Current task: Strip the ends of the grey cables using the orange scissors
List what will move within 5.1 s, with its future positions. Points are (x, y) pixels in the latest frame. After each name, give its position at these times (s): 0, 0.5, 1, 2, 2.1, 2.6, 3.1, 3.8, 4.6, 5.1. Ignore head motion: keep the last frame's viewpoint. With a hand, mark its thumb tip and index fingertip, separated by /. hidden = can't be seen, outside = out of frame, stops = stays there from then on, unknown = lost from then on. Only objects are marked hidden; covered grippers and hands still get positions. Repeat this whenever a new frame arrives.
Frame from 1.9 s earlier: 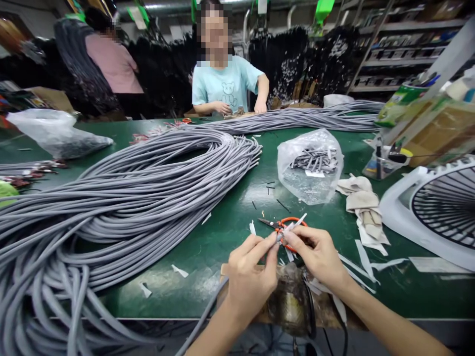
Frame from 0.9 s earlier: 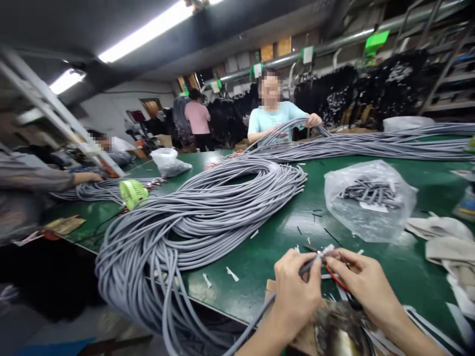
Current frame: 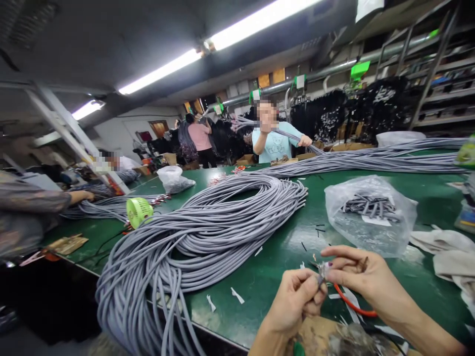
grey cable: (319, 282) (311, 264) (323, 277) (280, 321) (279, 318) (279, 323) (281, 335) (277, 340) (305, 278) (270, 323)
left hand: (320, 278)/(325, 294) (311, 265)/(316, 278) (322, 276)/(329, 283) (310, 276)/(313, 275) (311, 278)/(317, 276) (319, 282)/(323, 276) (315, 274)/(316, 277) (318, 273)/(317, 287) (310, 265)/(311, 253) (316, 286)/(329, 280)
right hand: (322, 272)/(319, 255) (321, 262)/(325, 249) (336, 269)/(319, 245) (324, 275)/(323, 269) (324, 274)/(321, 270) (328, 267)/(326, 280) (323, 265)/(321, 274) (321, 270)/(313, 265) (322, 279)/(319, 287) (335, 283)/(327, 291)

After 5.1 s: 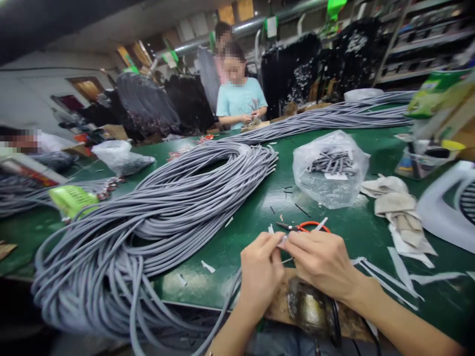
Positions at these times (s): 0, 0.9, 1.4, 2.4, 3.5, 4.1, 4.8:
orange-handled scissors: (306, 228) (306, 228) (312, 226) (291, 239) hidden (286, 232) (311, 227)
grey cable: (235, 289) (199, 337) (181, 330) (161, 324) outside hidden (188, 354)
left hand: (280, 246)/(292, 239) (267, 229)/(269, 222) (259, 227)/(269, 233) (261, 230)/(270, 236) (269, 233)/(264, 216) (254, 228)/(265, 228) (259, 237)/(264, 235)
right hand: (296, 242)/(290, 249) (339, 233)/(342, 229) (312, 228)/(308, 226) (292, 233)/(294, 237) unknown

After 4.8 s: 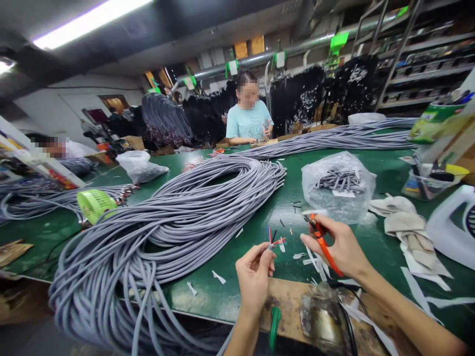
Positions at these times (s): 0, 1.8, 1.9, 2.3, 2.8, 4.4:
orange-handled scissors: (321, 240) hidden (309, 256) (314, 245) (309, 245) (337, 241)
grey cable: (229, 338) outside outside outside hidden hidden
left hand: (270, 248)/(275, 247) outside (220, 347)/(225, 333) (227, 258)/(221, 251) (235, 218)/(236, 202) (242, 239)/(233, 241)

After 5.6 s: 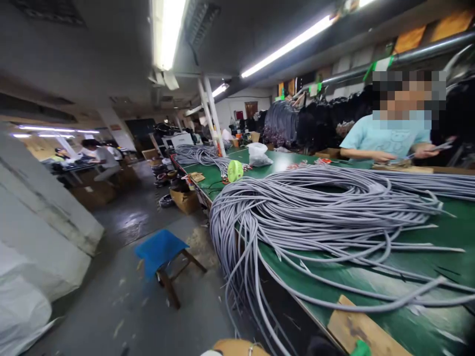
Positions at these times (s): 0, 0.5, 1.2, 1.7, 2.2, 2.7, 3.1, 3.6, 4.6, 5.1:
grey cable: hidden (306, 323) (339, 318) (344, 316) (344, 318) (340, 317) (335, 312) (332, 313) (339, 313) (340, 315)

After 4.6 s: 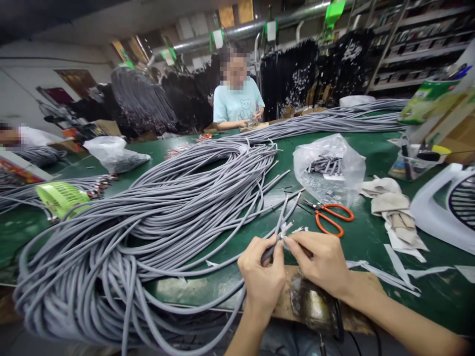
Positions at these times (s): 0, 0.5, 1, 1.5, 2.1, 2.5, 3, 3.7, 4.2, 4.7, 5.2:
grey cable: (237, 305) (239, 305) (236, 314) (239, 305) (234, 312) (238, 315) (239, 314) (240, 312) (236, 310) (237, 307) (231, 326)
left hand: (279, 245)/(282, 242) (275, 243)/(278, 247) (273, 242)/(276, 236) (274, 243)/(282, 246) (269, 236)/(275, 237) (275, 241)/(281, 247) unknown
right hand: (287, 239)/(286, 248) (285, 243)/(279, 251) (296, 231)/(293, 233) (292, 234)/(290, 236) (288, 276)/(288, 280) (283, 233)/(278, 239) (295, 230)/(294, 241) (287, 234)/(293, 253) (290, 241)/(289, 235) (286, 240)/(283, 248) (288, 256)/(287, 252)

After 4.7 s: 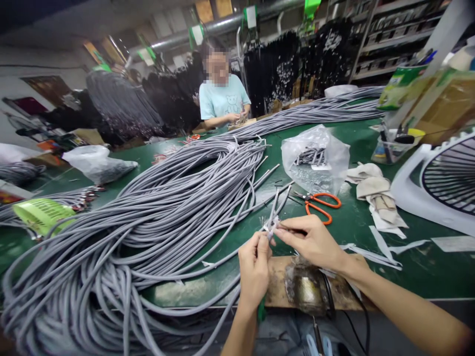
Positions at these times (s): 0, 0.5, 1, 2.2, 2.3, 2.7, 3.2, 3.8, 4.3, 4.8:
grey cable: (232, 302) (226, 320) (226, 325) (230, 303) (231, 304) (222, 321) (218, 330) (231, 312) (233, 312) (233, 304)
left hand: (266, 235)/(274, 247) (280, 241)/(276, 258) (266, 236)/(274, 250) (269, 238)/(276, 258) (275, 240)/(277, 244) (266, 237)/(272, 258) (265, 235)/(272, 227) (279, 248)/(291, 241) (265, 235)/(271, 224) (265, 237)/(270, 224)
right hand: (276, 232)/(274, 241) (277, 248)/(278, 244) (270, 225)/(273, 233) (279, 236)/(276, 246) (282, 233)/(276, 240) (288, 240)/(271, 237) (283, 234)/(287, 247) (281, 234)/(299, 250) (282, 227)/(288, 247) (273, 238)/(282, 262)

